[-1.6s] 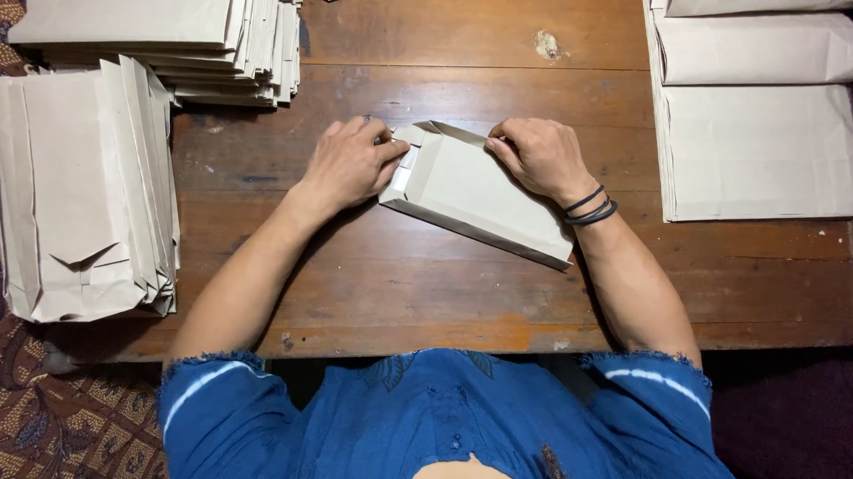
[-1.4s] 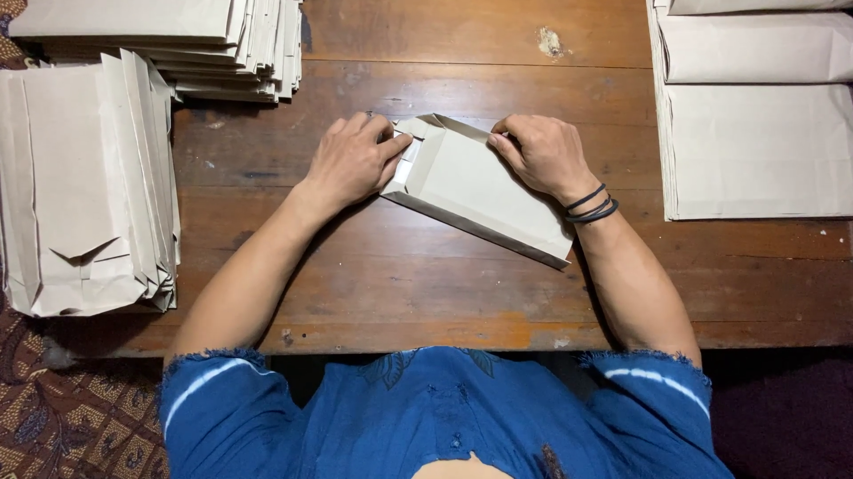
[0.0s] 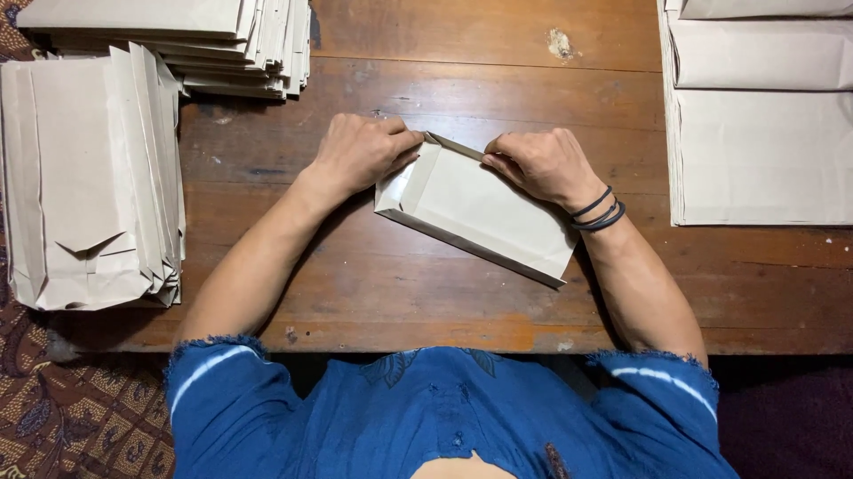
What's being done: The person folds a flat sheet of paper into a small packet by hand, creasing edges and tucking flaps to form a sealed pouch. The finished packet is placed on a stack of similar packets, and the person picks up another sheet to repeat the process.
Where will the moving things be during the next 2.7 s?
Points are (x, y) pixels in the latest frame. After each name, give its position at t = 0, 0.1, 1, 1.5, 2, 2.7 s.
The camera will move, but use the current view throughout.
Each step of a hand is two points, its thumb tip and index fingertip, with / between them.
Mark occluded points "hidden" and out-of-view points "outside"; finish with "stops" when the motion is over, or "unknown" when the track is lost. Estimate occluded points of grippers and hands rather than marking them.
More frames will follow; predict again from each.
partly folded beige paper bag: (475, 206) (476, 206) (480, 191) (495, 173) (503, 164) (485, 174)
left hand: (416, 148)/(414, 143) (415, 143)/(415, 144) (403, 126)/(402, 107) (433, 183)/(424, 164) (421, 171)/(419, 167) (415, 147)/(407, 138)
right hand: (491, 158)/(494, 154) (491, 157)/(494, 153) (496, 144)/(507, 139) (520, 126)/(524, 119) (537, 116)/(542, 112) (519, 131)/(526, 125)

